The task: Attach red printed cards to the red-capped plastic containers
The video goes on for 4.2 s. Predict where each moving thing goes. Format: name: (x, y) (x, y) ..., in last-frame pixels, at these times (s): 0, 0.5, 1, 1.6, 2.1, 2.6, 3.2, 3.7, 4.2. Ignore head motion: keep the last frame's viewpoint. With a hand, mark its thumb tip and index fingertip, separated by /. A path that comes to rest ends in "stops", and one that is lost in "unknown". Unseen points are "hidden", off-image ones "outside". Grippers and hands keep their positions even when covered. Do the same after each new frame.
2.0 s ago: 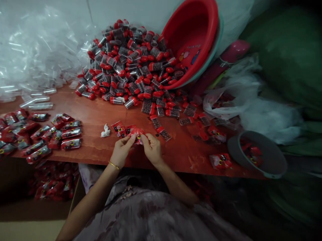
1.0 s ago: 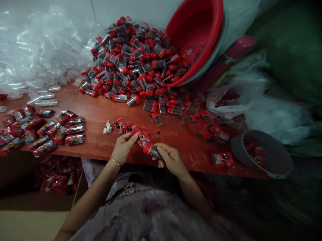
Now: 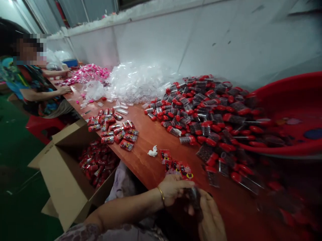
red-capped plastic container: (195, 199) (193, 189) (193, 182) (180, 175) hidden hidden hidden hidden hidden
red printed card sleeve: (187, 178) (184, 172) (187, 172) (179, 170) hidden hidden hidden hidden hidden
red-capped plastic container: (212, 177) (212, 177) (212, 177) (212, 177) (214, 194) (218, 199) (227, 202) stops
red printed card sleeve: hidden hidden hidden hidden hidden hidden (193, 173) (206, 172) (201, 177)
left hand: (198, 185)/(192, 189) (197, 178)/(193, 179) (193, 182)/(194, 190) (183, 173)/(182, 181) (173, 156)/(171, 148) (181, 170)/(182, 167) (192, 169)/(188, 161) (185, 168)/(183, 155) (200, 174)/(197, 178)
right hand: (202, 197)/(194, 193) (191, 193)/(189, 189) (194, 188)/(189, 187) (181, 175)/(184, 183) (213, 197)/(219, 187) (214, 200)/(215, 192) (201, 177)/(197, 187) (213, 179)/(206, 189) (206, 183)/(198, 187)

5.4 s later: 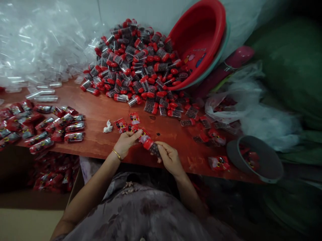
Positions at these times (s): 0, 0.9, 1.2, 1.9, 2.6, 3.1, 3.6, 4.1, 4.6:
red-capped plastic container: (152, 148) (147, 142) (145, 140) (141, 140) (120, 130) hidden hidden hidden hidden
red printed card sleeve: (142, 137) (139, 133) (138, 131) (136, 133) (119, 127) hidden hidden hidden hidden
red printed card sleeve: (135, 118) (135, 118) (135, 118) (135, 118) (135, 118) (135, 118) (135, 118) (134, 118) (143, 126)
red-capped plastic container: hidden hidden hidden hidden hidden (161, 129) (161, 136) (162, 137) (164, 135)
left hand: (144, 131)/(143, 135) (149, 138)/(146, 139) (145, 134)/(144, 138) (146, 134)/(145, 135) (127, 131)/(128, 134) (127, 126)/(125, 120) (134, 127)/(134, 125) (135, 118)/(136, 116) (143, 128)/(140, 121)
right hand: (158, 146)/(151, 145) (154, 142)/(148, 141) (151, 141)/(147, 139) (147, 139)/(143, 138) (143, 125)/(146, 125) (157, 135)/(156, 134) (158, 140)/(158, 137) (160, 140)/(158, 136) (147, 127)/(144, 132)

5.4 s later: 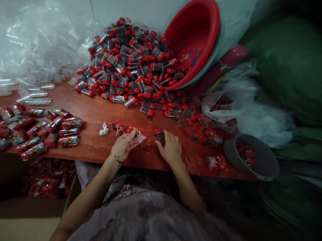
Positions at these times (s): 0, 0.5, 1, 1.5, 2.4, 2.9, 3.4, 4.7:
red printed card sleeve: (137, 135) (141, 141) (137, 138) (133, 133) (134, 133) (132, 132) hidden hidden
red-capped plastic container: (160, 137) (154, 154) (149, 150) (142, 143) (140, 139) (135, 137) hidden hidden
left hand: (137, 130)/(135, 134) (140, 135)/(139, 138) (145, 142)/(142, 138) (143, 138)/(140, 138) (142, 139)/(145, 146) (142, 138)/(143, 143) unknown
right hand: (157, 139)/(163, 131) (160, 154)/(154, 153) (154, 148)/(149, 148) (148, 145)/(147, 146) (145, 142)/(145, 145) (140, 138)/(145, 144) (170, 107)/(181, 104) (161, 125)/(160, 125)

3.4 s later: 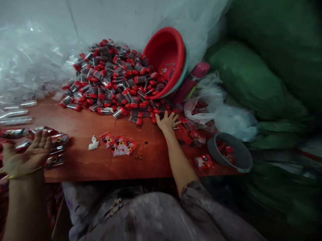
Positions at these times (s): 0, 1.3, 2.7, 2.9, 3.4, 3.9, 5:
red-capped plastic container: hidden (143, 132) (143, 132) (143, 132) (143, 132) (143, 132) (145, 142)
right hand: (157, 114)/(167, 111) (150, 133)/(149, 133) (168, 145)/(166, 143) (149, 151)/(147, 149) (144, 152)/(141, 152) (127, 145)/(126, 152) (150, 142)/(147, 139)

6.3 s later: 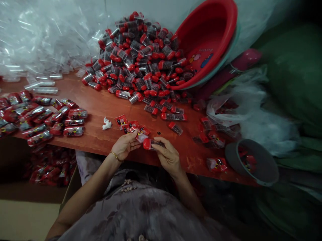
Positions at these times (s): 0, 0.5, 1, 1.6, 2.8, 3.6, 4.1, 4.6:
red-capped plastic container: (153, 145) (151, 139) (146, 136) (147, 134) (13, 133) hidden hidden hidden
red printed card sleeve: (141, 135) (140, 132) (139, 128) (142, 129) (10, 131) hidden hidden hidden
red-capped plastic container: (176, 128) (176, 128) (176, 128) (176, 128) (168, 127) (171, 132) (170, 130) (169, 130)
red printed card sleeve: hidden hidden hidden hidden (134, 132) (137, 130) (138, 130) (141, 130)
left hand: (140, 130)/(139, 134) (144, 134)/(141, 133) (144, 132)/(139, 131) (146, 136)/(144, 136) (83, 110)/(87, 110) (136, 127)/(137, 123) (143, 130)/(142, 129) (142, 126)/(134, 130)
right hand: (158, 149)/(150, 146) (156, 146)/(147, 141) (150, 143)/(146, 133) (148, 138)/(148, 136) (163, 131)/(170, 124) (155, 132)/(155, 127) (145, 129)/(144, 137) (168, 130)/(172, 126)

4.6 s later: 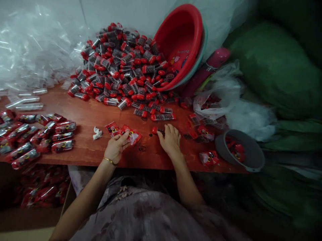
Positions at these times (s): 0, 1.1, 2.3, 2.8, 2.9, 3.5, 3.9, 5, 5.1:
red-capped plastic container: (159, 131) (144, 147) (134, 142) hidden hidden hidden hidden hidden hidden
red-capped plastic container: (158, 117) (158, 117) (158, 117) (155, 119) (152, 125) (154, 133) (154, 134) (151, 143) (147, 150)
left hand: (130, 133)/(124, 137) (135, 139)/(134, 136) (136, 139)/(134, 145) unknown
right hand: (158, 132)/(161, 127) (145, 148)/(144, 147) (139, 145)/(139, 144) (152, 124)/(154, 116) (152, 128)/(153, 121) (153, 137)/(155, 130) (132, 137)/(129, 138) (149, 146)/(149, 143) (144, 152)/(144, 150)

